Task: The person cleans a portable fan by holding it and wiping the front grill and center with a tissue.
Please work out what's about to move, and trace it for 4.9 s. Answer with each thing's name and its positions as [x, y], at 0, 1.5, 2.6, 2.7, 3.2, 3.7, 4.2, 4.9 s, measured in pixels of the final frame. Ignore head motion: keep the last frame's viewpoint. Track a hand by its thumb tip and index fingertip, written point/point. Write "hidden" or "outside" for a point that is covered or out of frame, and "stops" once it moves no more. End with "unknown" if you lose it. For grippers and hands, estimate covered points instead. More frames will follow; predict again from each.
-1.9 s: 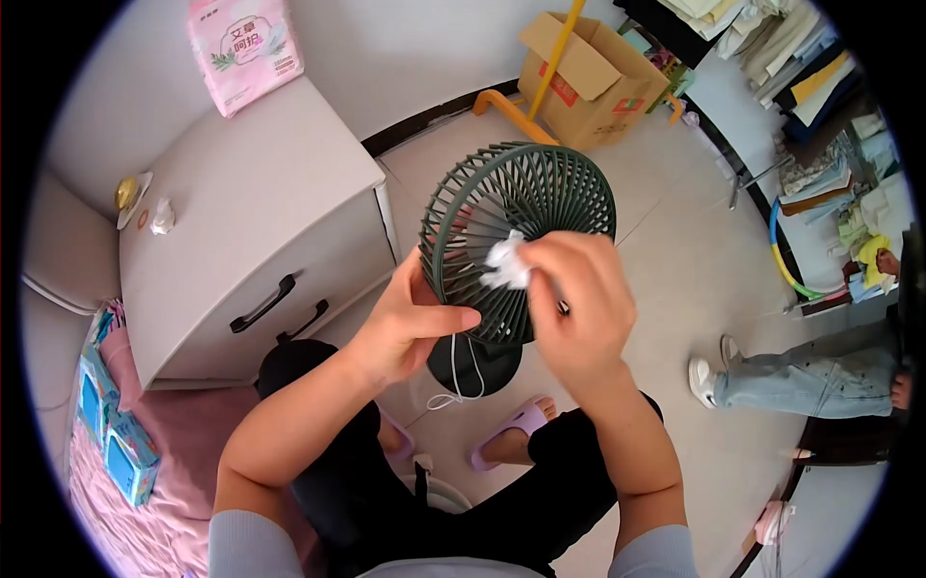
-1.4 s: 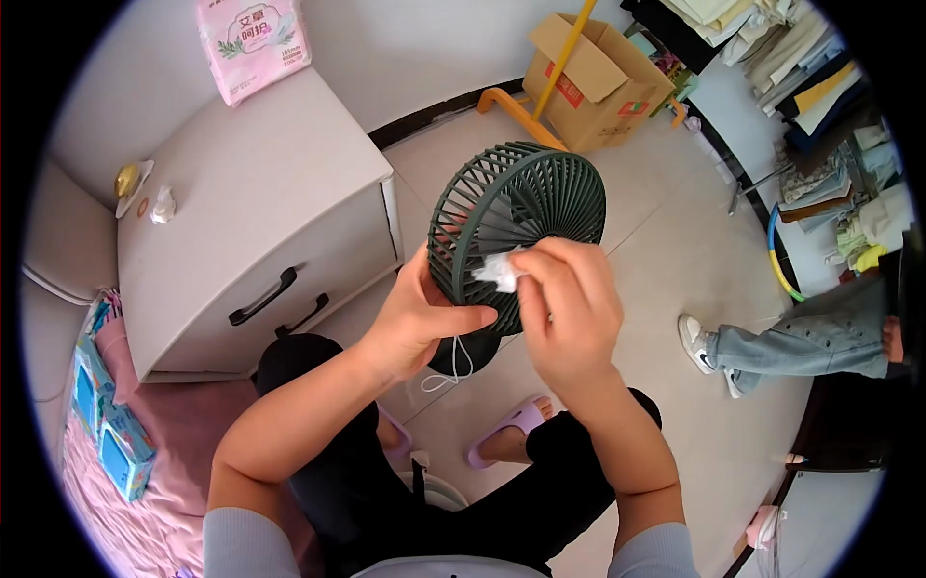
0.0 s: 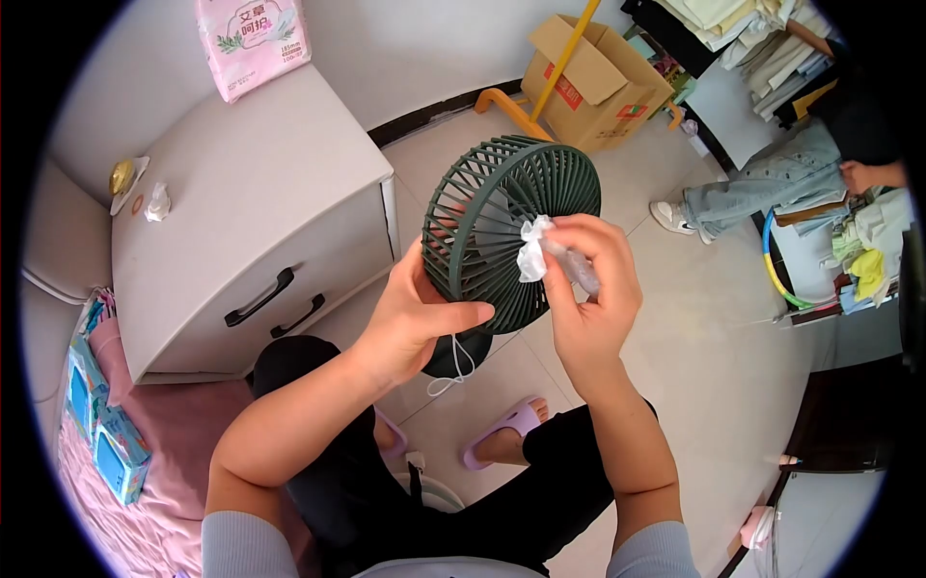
dark green portable fan: [506, 246] [518, 256] [534, 276] [537, 281] [539, 277] [542, 281] [541, 266] [519, 259]
crumpled white tissue: [537, 249] [539, 255] [527, 251] [523, 255] [529, 259] [528, 264] [510, 263] [542, 258]
left hand: [491, 314]/[478, 223] [502, 325]/[488, 246] [499, 325]/[490, 250] [509, 337]/[499, 261] [509, 338]/[501, 262] [514, 347]/[506, 273] [509, 333]/[507, 253] [491, 320]/[486, 238]
right hand: [544, 252]/[545, 241] [548, 257]/[562, 248] [541, 260]/[551, 241] [543, 261]/[551, 249] [548, 264]/[561, 259] [548, 269]/[559, 258] [527, 274]/[528, 260] [559, 263]/[561, 253]

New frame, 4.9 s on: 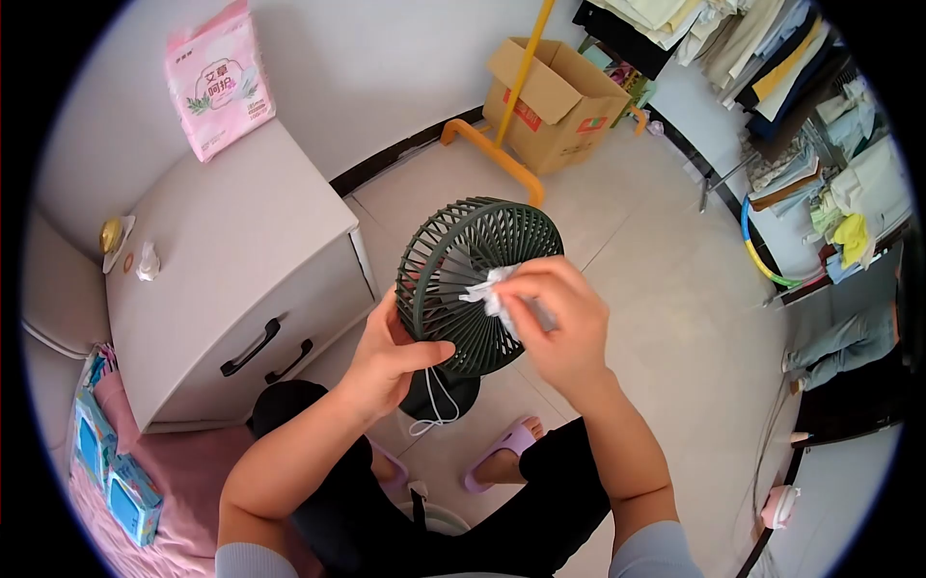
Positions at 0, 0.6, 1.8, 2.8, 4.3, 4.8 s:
dark green portable fan: [473, 295] [465, 302] [473, 316] stops
crumpled white tissue: [493, 292] [488, 277] [521, 255] [520, 277] [589, 271] [551, 262]
left hand: [452, 353]/[443, 278] [450, 340]/[423, 262] [453, 357]/[435, 270] [451, 357]/[433, 271] [423, 343]/[427, 270] [422, 341]/[425, 271]
right hand: [511, 294]/[509, 285] [496, 294]/[500, 279] [527, 278]/[530, 254] [531, 282]/[538, 275] [603, 256]/[592, 229] [568, 261]/[568, 240]

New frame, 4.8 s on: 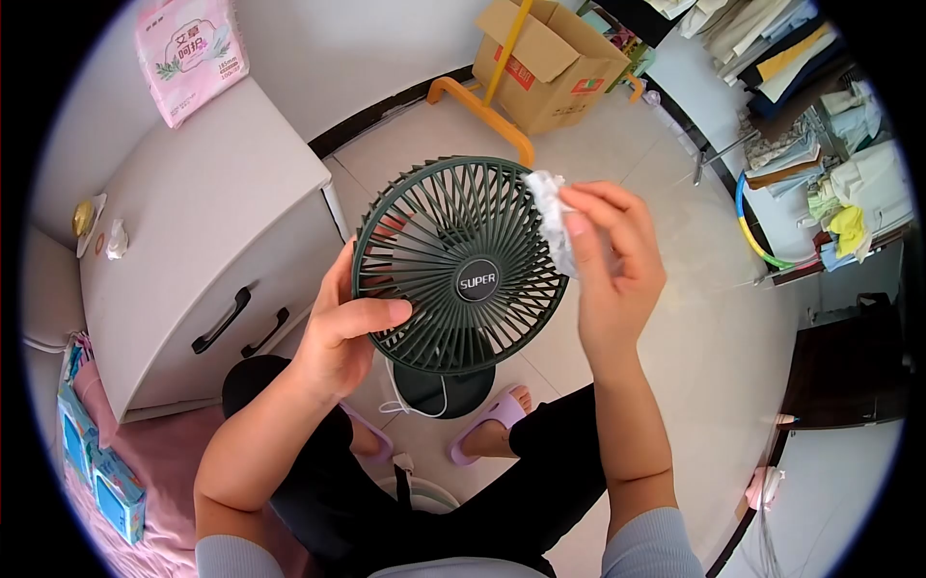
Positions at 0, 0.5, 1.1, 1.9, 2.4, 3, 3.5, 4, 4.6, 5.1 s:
dark green portable fan: [460, 276] [440, 265] [440, 270] [456, 282] [462, 279] [460, 272] stops
crumpled white tissue: [551, 217] [485, 221] [484, 233] [521, 218] [545, 219] [490, 237] [494, 251] [515, 230] [583, 236] [559, 230]
left hand: [398, 309]/[403, 228] [390, 305]/[391, 227] [385, 292]/[390, 229] [407, 312]/[398, 224] [416, 325]/[413, 233] unknown
right hand: [571, 218]/[572, 193] [495, 260]/[501, 220] [500, 264]/[502, 227] [534, 239]/[542, 226] [545, 230]/[557, 214] [496, 264]/[498, 245] [509, 257]/[510, 250] [527, 246]/[533, 232] [590, 210]/[590, 203] [561, 216]/[569, 210]

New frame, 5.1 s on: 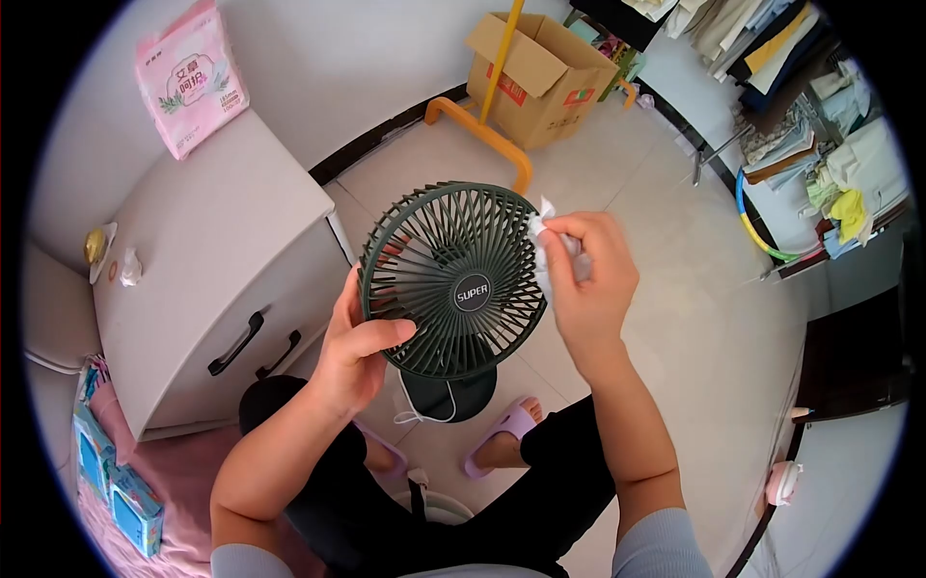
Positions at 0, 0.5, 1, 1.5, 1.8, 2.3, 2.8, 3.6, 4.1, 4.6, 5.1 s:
dark green portable fan: [453, 290] [455, 292] [450, 286] [456, 284] [448, 281] [445, 281] [447, 282] [449, 281] [440, 276] stops
crumpled white tissue: [547, 246] [516, 252] [495, 260] [589, 244] [557, 246] [511, 242] [506, 246] [553, 248] [541, 237] [489, 263] [542, 238]
left hand: [406, 328]/[402, 248] [408, 325]/[404, 249] [402, 321]/[398, 245] [397, 320]/[401, 244] [392, 321]/[394, 240] [396, 323]/[392, 246] [393, 318]/[393, 244] [394, 315]/[393, 240] [383, 312]/[381, 232] [383, 306]/[377, 229] [375, 304]/[375, 232]
right hand: [548, 232]/[555, 226] [522, 262]/[526, 257] [501, 268]/[506, 259] [602, 218]/[591, 205] [567, 228]/[565, 211] [524, 252]/[523, 241] [523, 255]/[529, 245] [553, 243]/[561, 233] [545, 246]/[552, 232] [513, 274]/[508, 258] [543, 245]/[552, 235]

